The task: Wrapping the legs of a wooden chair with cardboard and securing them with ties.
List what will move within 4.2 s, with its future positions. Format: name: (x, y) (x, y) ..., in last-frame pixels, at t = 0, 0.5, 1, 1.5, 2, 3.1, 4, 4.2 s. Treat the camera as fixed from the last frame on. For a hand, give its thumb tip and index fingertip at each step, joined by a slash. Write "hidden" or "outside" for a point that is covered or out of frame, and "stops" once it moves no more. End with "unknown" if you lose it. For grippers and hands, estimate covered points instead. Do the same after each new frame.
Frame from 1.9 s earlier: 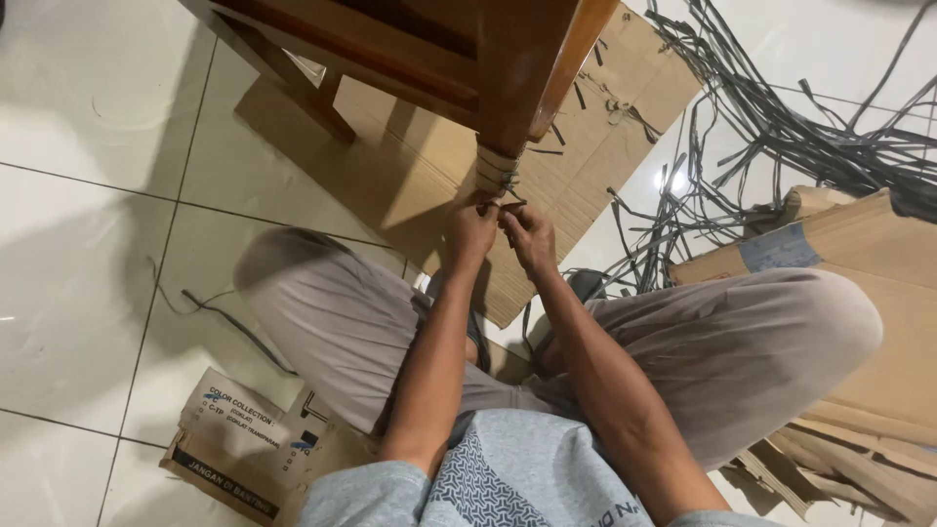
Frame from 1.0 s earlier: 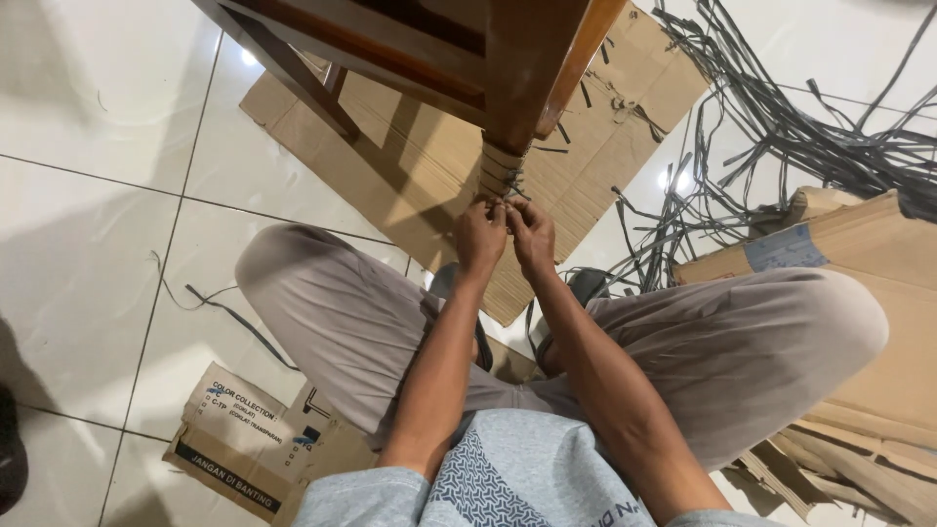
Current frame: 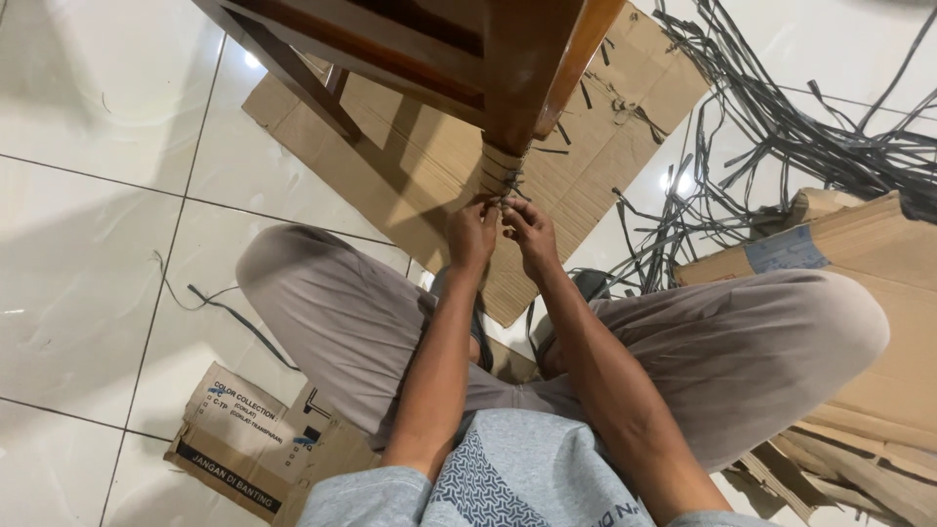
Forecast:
black plastic tie: hidden hidden hidden hidden hidden (562, 284) (547, 247) (542, 256)
left hand: (497, 209)/(492, 210) (488, 205)/(491, 196) (495, 202)/(488, 191) (506, 204)/(500, 200) (500, 209)/(493, 205) (558, 274)/(556, 272) (532, 227)/(539, 231) (517, 230)/(516, 229)
right hand: (504, 211)/(504, 202) (503, 214)/(509, 215) (508, 216)/(511, 220) (504, 223)/(506, 219) (512, 230)/(514, 225) (601, 265)/(601, 254) (559, 253)/(557, 260) (582, 241)/(583, 247)

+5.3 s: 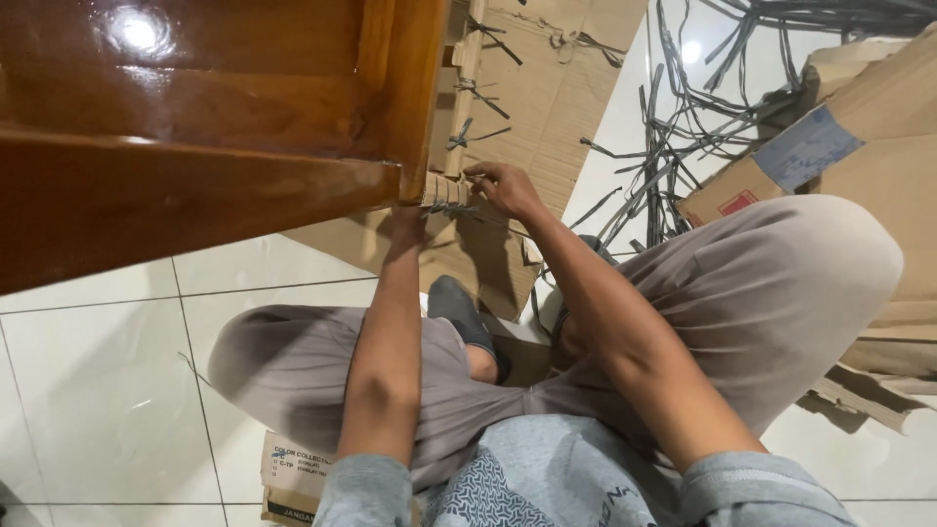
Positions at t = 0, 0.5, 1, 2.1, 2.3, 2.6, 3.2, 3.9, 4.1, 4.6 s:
black plastic tie: (451, 202) (465, 206) (470, 215) (459, 225) stops
left hand: (389, 194)/(407, 185) (437, 218)/(431, 210) (464, 218)/(462, 220) (456, 224)/(454, 228) (456, 220)/(452, 225) (458, 228)/(449, 226) (449, 234)/(445, 230) (454, 226)/(451, 231) (448, 221)/(447, 217) (457, 215)/(452, 219)
right hand: (474, 183)/(463, 175) (492, 208)/(495, 207) (478, 227)/(481, 225) (452, 241)/(456, 241) (445, 235)/(448, 227) (443, 246)/(440, 233) (449, 235)/(453, 232) (462, 232)/(463, 229) (463, 229)/(463, 227) (459, 227)/(469, 223)

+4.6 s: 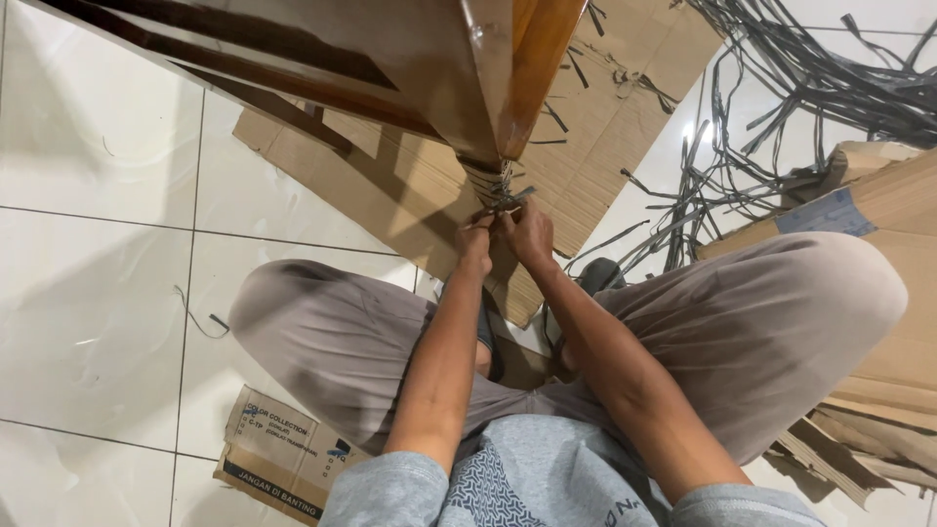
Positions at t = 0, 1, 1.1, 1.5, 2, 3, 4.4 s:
left hand: (497, 204)/(488, 209) (495, 214)/(493, 214) (495, 215)/(493, 213) (496, 212)/(490, 213) (499, 204)/(484, 211) (499, 212)/(481, 218) (477, 215)/(475, 203)
right hand: (500, 215)/(510, 213) (506, 215)/(504, 211) (508, 215)/(510, 211) (505, 216)/(504, 213) (496, 216)/(498, 212) (504, 225)/(504, 214) (520, 215)/(525, 214)

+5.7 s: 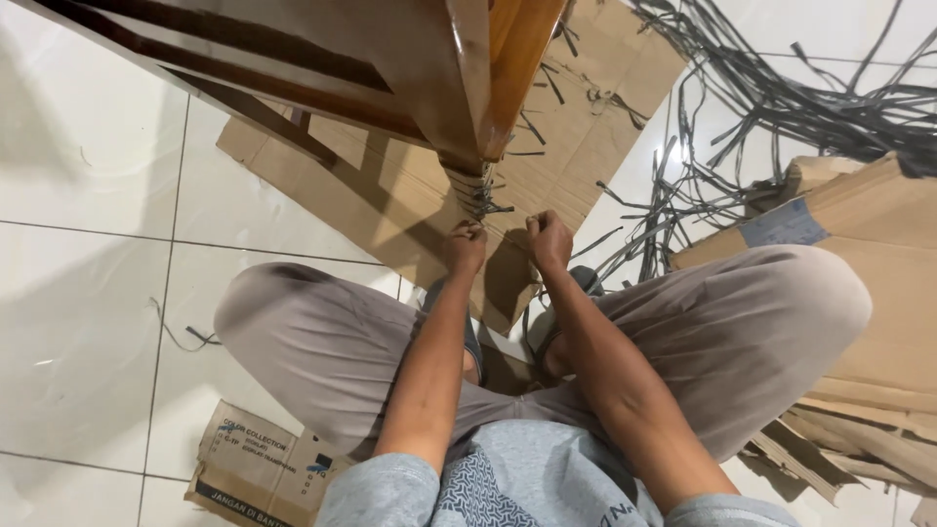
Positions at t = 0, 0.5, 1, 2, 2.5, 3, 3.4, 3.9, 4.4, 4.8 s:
varnished wooden chair: (395, 73) (395, 73) (395, 73) outside outside outside outside outside outside outside
left hand: (481, 222)/(479, 225) (512, 233)/(514, 234) (537, 242)/(542, 230) (67, 95)/(77, 59) (9, 92)/(79, 57) (41, 90)/(113, 43) (87, 108)/(158, 73) (113, 163)/(166, 138) (149, 145)/(195, 149) (237, 104)/(255, 72)
right hand: (529, 221)/(536, 224) (528, 200)/(531, 203) (542, 164)/(541, 146) (468, 194)/(472, 146) (472, 175)/(475, 106) (530, 110)/(531, 49) (578, 54)/(582, 28) (579, 46)/outside (517, 85)/outside outside

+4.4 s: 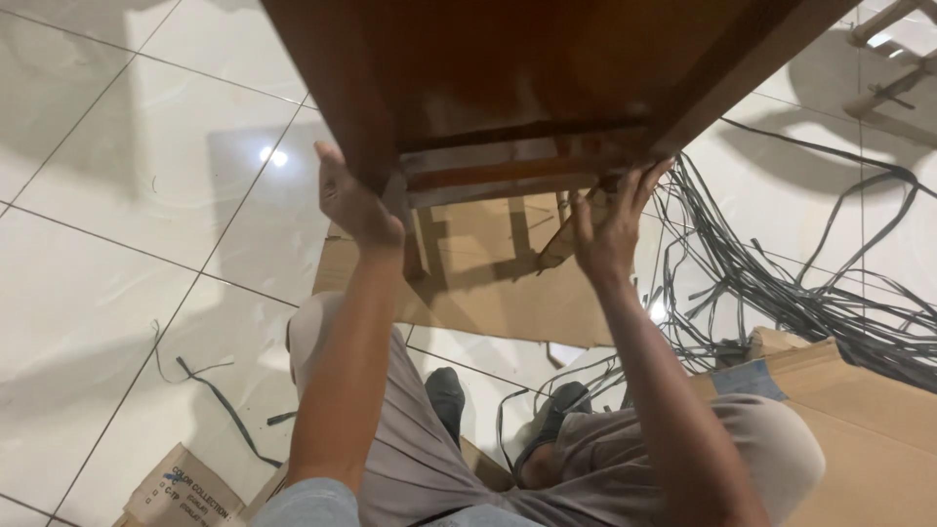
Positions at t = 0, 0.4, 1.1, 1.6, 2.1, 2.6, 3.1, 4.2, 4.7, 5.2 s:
varnished wooden chair: (520, 95) (527, 85) (512, 94) (508, 124) (487, 147) stops
cardboard strip with blue tape and red label: (744, 379) (744, 379) (744, 379) (744, 379) (773, 400) (759, 414) (757, 323) (552, 293) (555, 293) (543, 284)
left hand: (323, 143)/(354, 158) (390, 140)/(405, 125) (541, 211)/(546, 165) (608, 297)/(592, 239) (633, 404)/(646, 386) (617, 418)/(625, 403) (625, 370)/(630, 352) (517, 301)/(508, 280) (520, 284)/(513, 265) (517, 289)/(509, 268)
right hand: (577, 196)/(639, 152) (601, 137)/(665, 92) (647, 113)/(670, 73) (590, 278)/(600, 256) (656, 392)/(661, 391) (652, 408)/(667, 410) (675, 386)/(704, 383) (537, 320)/(554, 292) (539, 306)/(562, 279) (526, 301)/(543, 282)

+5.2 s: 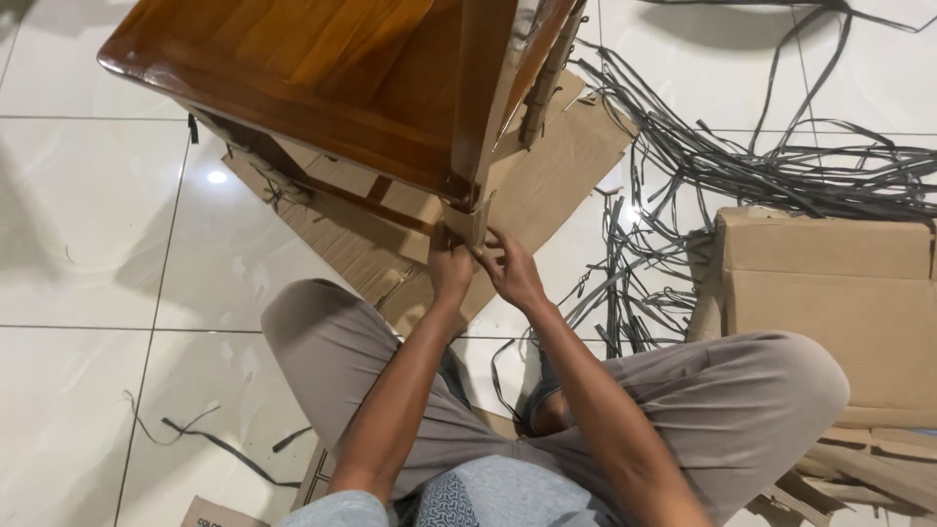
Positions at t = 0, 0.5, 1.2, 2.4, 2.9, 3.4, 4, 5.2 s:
left hand: (463, 237)/(451, 219) (469, 258)/(446, 234) (470, 254)/(439, 235) (493, 289)/(477, 287) (545, 309)/(542, 310) (546, 321)/(540, 319) (532, 323)/(528, 319) (520, 267)/(525, 273)
right hand: (473, 247)/(487, 222) (483, 254)/(502, 225) (479, 257)/(487, 246) (485, 261)/(502, 241) (546, 288)/(553, 285) (590, 310)/(601, 312) (540, 328)/(550, 307) (597, 284)/(597, 294)

